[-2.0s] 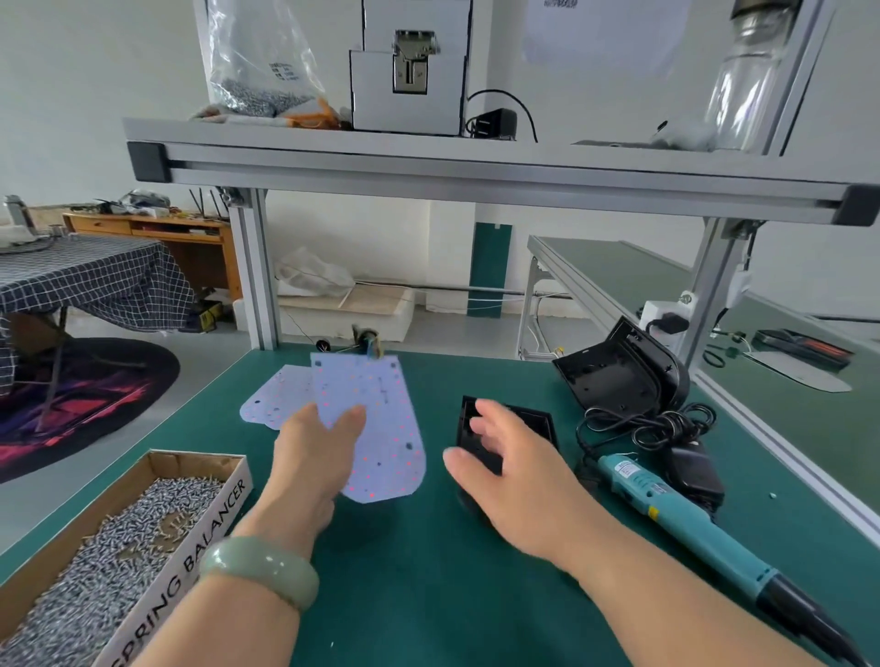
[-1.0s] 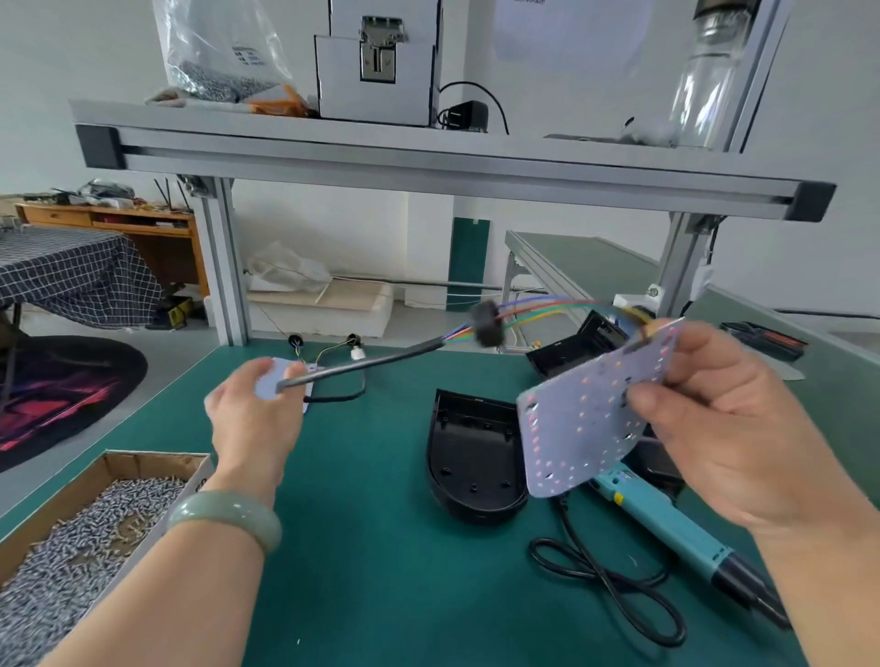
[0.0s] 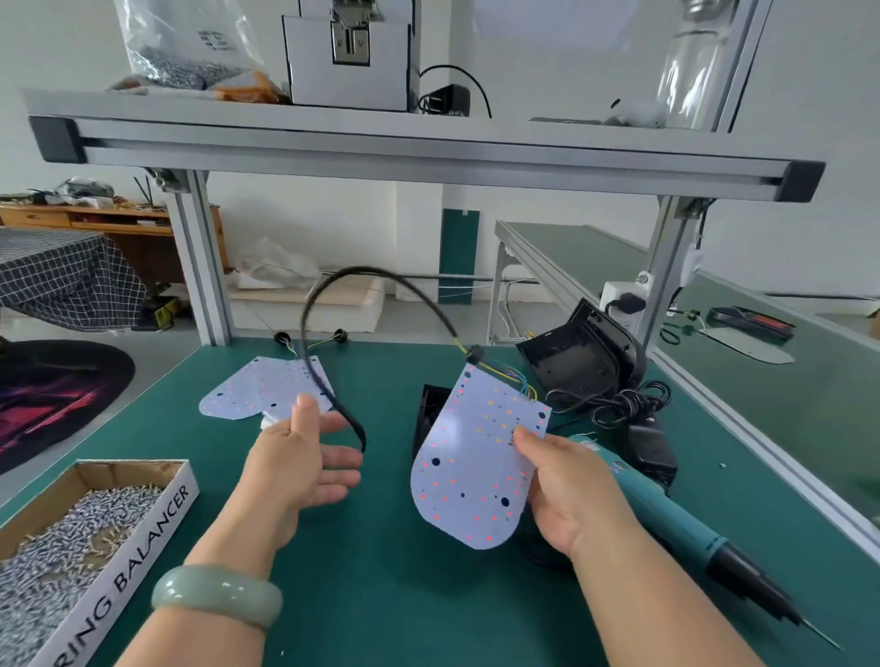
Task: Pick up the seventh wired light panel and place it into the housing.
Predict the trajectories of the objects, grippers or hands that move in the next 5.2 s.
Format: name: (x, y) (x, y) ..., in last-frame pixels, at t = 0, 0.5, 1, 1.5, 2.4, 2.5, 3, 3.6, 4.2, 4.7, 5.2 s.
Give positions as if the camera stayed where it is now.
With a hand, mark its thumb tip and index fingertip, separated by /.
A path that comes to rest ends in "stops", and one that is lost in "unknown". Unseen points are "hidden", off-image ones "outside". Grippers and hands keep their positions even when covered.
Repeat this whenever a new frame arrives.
white wired LED light panel: (477, 454) (451, 475) (378, 445) (395, 449) (388, 420) (384, 419) (444, 467) (451, 495) (349, 457) (356, 488) (379, 479)
black plastic lamp housing: (429, 415) (451, 434) (471, 451) (484, 453) (510, 413) (513, 414) (510, 434) (508, 443) (396, 452) (426, 484) (437, 456)
left hand: (313, 395)/(347, 422) (329, 387)/(312, 436) (337, 384)/(360, 386) (354, 392)/(370, 389) (343, 375)/(368, 376) (345, 377)/(371, 376) (413, 398)/(426, 419) (419, 416)/(443, 437) (345, 392)/(365, 424) (385, 393)/(368, 460) (366, 373)/(386, 436)
right hand: (507, 432)/(496, 431) (487, 442)/(479, 436) (484, 419)/(499, 411) (508, 477)/(493, 429) (547, 455)/(555, 387) (550, 453)/(557, 385) (511, 473)/(510, 400) (493, 432)/(492, 382) (670, 416)/(703, 434) (453, 440)/(445, 443) (481, 423)/(473, 431)

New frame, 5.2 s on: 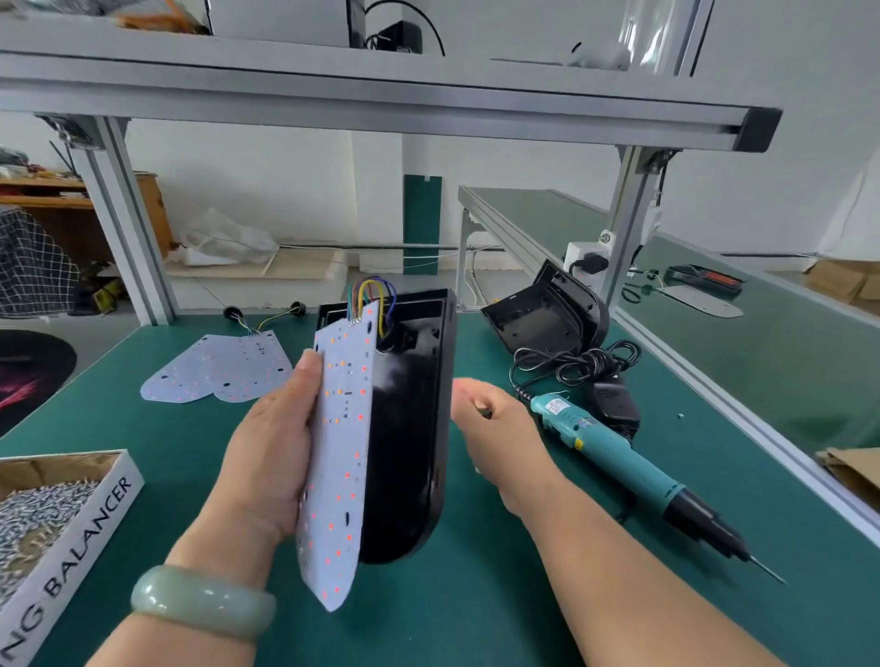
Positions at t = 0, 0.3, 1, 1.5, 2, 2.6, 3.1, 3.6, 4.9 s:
white wired LED light panel: (340, 454) (339, 458) (391, 476) (394, 471) (395, 471) (385, 463) (391, 450) (409, 461) (399, 439)
black plastic lamp housing: (403, 426) (408, 427) (470, 427) (381, 324) (380, 325) (458, 421) (463, 419) (485, 416) (460, 420)
left hand: (319, 342)/(345, 409) (308, 348)/(352, 405) (358, 363)/(356, 427) (357, 373)/(318, 434) (367, 377)/(324, 438) (336, 357)/(346, 419) (334, 357)/(368, 410) (347, 363)/(371, 421) (336, 358)/(320, 420)
right hand: (447, 389)/(440, 398) (473, 315)/(472, 357) (411, 355)/(437, 364) (414, 350)/(415, 359) (407, 355)/(428, 368) (439, 330)/(409, 319) unknown

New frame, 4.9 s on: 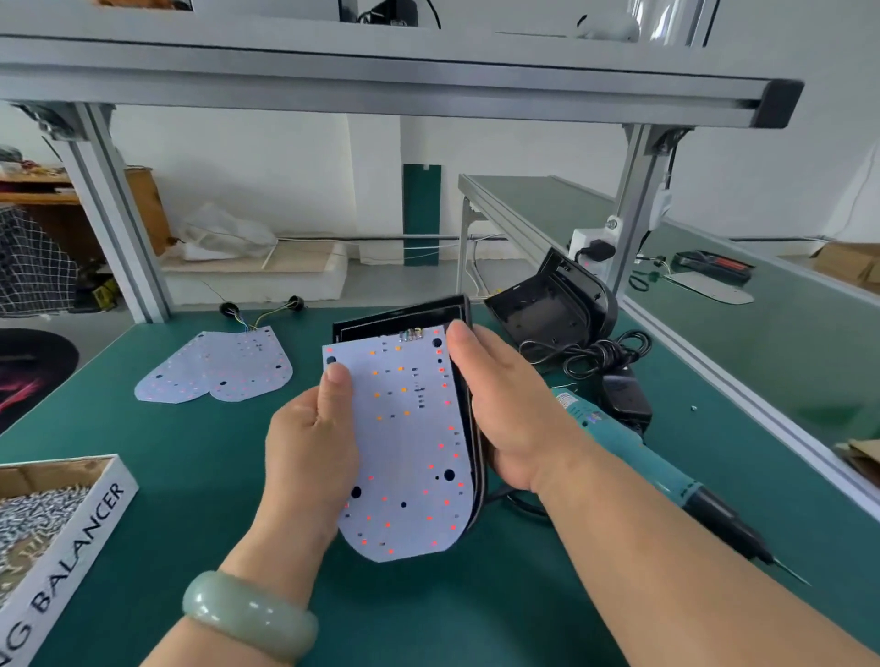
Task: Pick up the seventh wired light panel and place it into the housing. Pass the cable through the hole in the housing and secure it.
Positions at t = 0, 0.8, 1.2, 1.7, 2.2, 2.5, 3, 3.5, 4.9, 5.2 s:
white wired LED light panel: (401, 440) (415, 438) (429, 432) (418, 437) (455, 402) (459, 399) (428, 419) (403, 314) hidden hidden
black plastic lamp housing: (465, 419) (422, 440) (432, 431) (421, 438) (459, 402) (463, 399) (431, 420) (416, 332) (331, 370) (307, 354)
left hand: (332, 356)/(317, 422) (378, 354)/(369, 423) (395, 355)/(348, 318) (389, 345)/(394, 347) (418, 404)/(420, 398) (423, 396)/(421, 390) (405, 335)/(405, 336) (521, 405)/(442, 326) (405, 377)/(430, 446) (351, 357)/(407, 382)
right hand: (445, 321)/(422, 353) (447, 348)/(428, 361) (453, 364)/(448, 357) (441, 362)/(442, 361) (500, 327)/(489, 329) (492, 338)/(495, 336) (473, 343)/(460, 338) (428, 381)/(443, 328) (411, 382)/(400, 391) (357, 401)/(379, 447)

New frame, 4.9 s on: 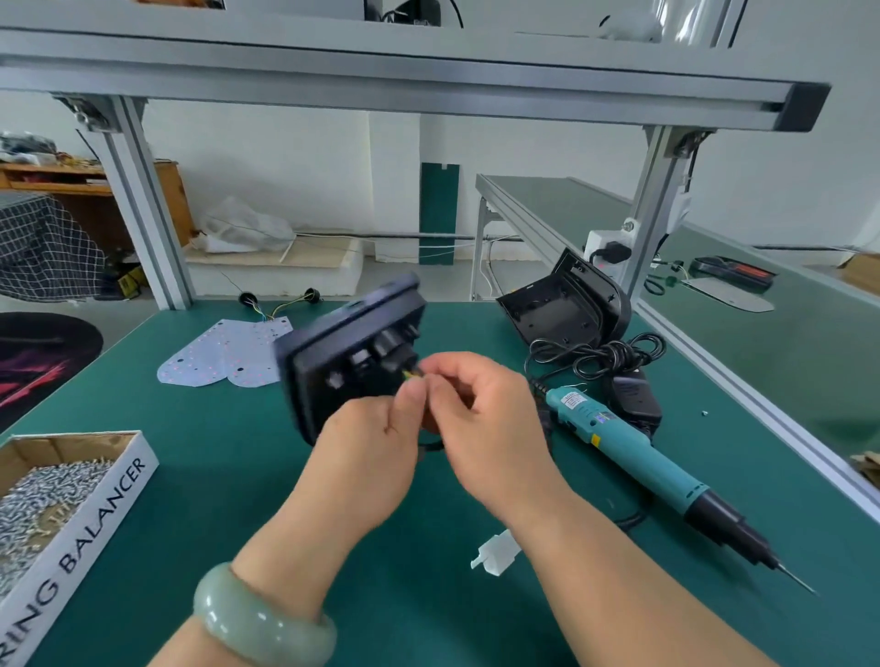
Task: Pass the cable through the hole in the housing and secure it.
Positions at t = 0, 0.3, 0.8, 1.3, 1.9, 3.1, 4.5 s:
black plastic lamp housing: (346, 358) (324, 340) (371, 330) (404, 356) (422, 360) (411, 343) (416, 347)
left hand: (416, 367)/(439, 435) (366, 346)/(418, 372) (421, 353)/(438, 383) (420, 379)/(412, 361) (438, 393)/(438, 372) (426, 373)/(423, 359) (437, 374)/(433, 357)
right hand: (423, 373)/(412, 380) (370, 388)/(389, 432) (423, 387)/(412, 408) (455, 339)/(427, 399) (462, 359)/(444, 376) (455, 362)/(467, 338) (456, 364)/(454, 326)

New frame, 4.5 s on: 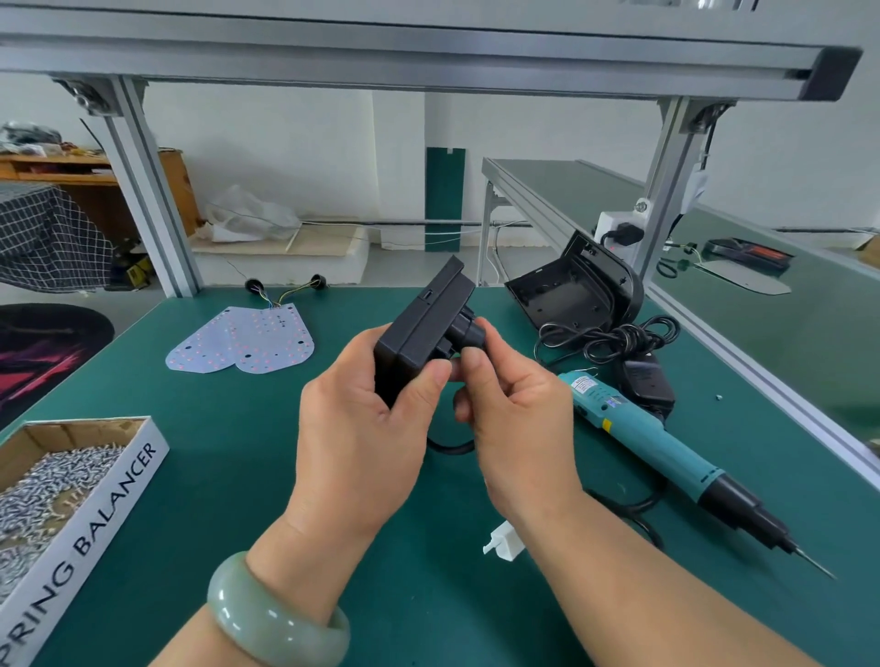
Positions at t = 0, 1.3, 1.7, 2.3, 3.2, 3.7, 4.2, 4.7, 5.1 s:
black plastic lamp housing: (424, 330) (427, 332) (410, 329) (426, 330) (428, 329) (435, 327) (430, 325) (434, 336) (446, 340)
left hand: (445, 357)/(441, 339) (445, 359)/(436, 344) (437, 349)/(423, 339) (447, 364)/(444, 342) (443, 369)/(437, 337) (453, 372)/(444, 339) (454, 367)/(444, 347) (445, 379)/(447, 340) (462, 380)/(441, 345)
right hand: (464, 348)/(461, 309) (463, 351)/(469, 323) (452, 346)/(453, 324) (475, 340)/(461, 305) (473, 342)/(467, 319) (486, 337)/(469, 303) (473, 344)/(475, 290) (475, 357)/(468, 382) (474, 364)/(479, 387)

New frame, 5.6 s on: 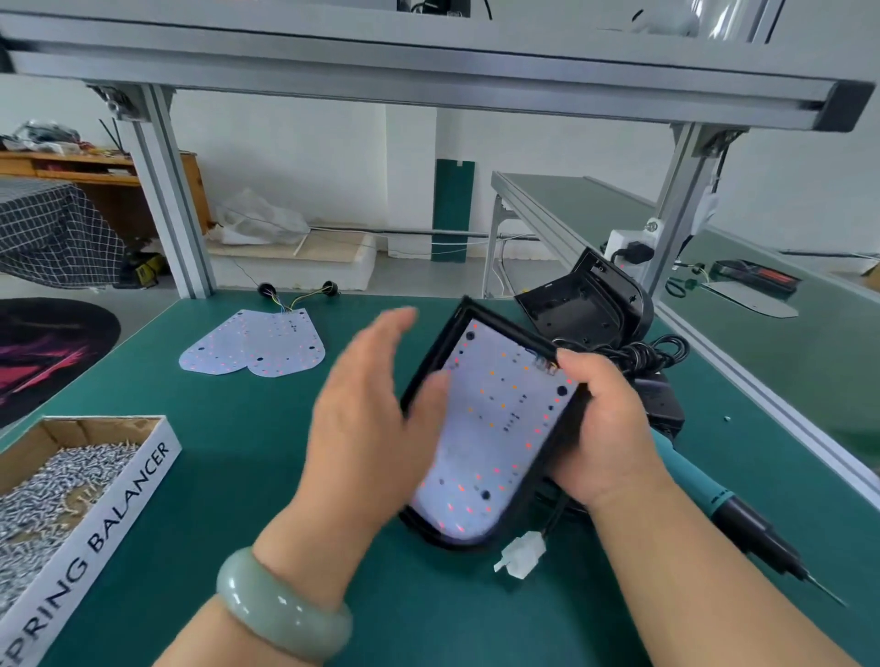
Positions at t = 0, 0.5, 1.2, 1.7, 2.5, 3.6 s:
white wired LED light panel: (488, 426) (448, 413) (456, 418) (453, 430) (451, 424) (457, 423)
black plastic lamp housing: (492, 426) (452, 413) (459, 421) (456, 433) (454, 424) (460, 428)
left hand: (450, 371)/(421, 304) (426, 380)/(422, 394) (438, 347)/(432, 338) (434, 337)/(430, 345) (422, 394)/(425, 391) (435, 333)/(438, 330)
right hand: (549, 354)/(507, 343) (488, 373)/(479, 386) (490, 343)/(488, 322) (484, 345)/(477, 344) (477, 385)/(474, 391) (493, 349)/(484, 337)

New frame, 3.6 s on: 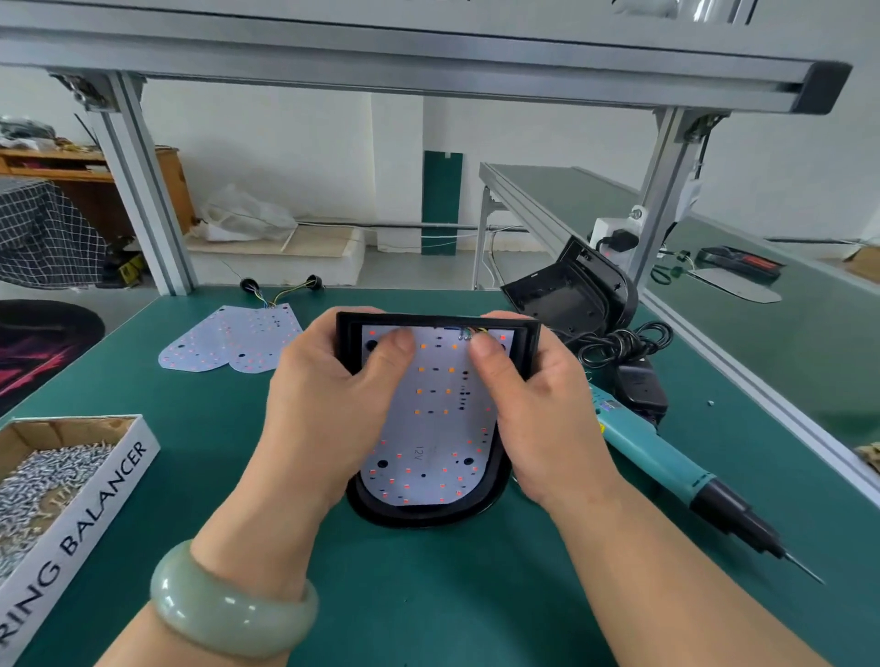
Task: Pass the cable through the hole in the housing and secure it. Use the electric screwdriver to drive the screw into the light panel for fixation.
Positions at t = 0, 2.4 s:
white wired LED light panel: (432, 413) (451, 458)
black plastic lamp housing: (435, 417) (454, 461)
teal electric screwdriver: (668, 463) (649, 382)
left hand: (413, 323)/(414, 319) (210, 396)/(213, 376)
right hand: (472, 337)/(463, 325) (662, 315)/(631, 319)

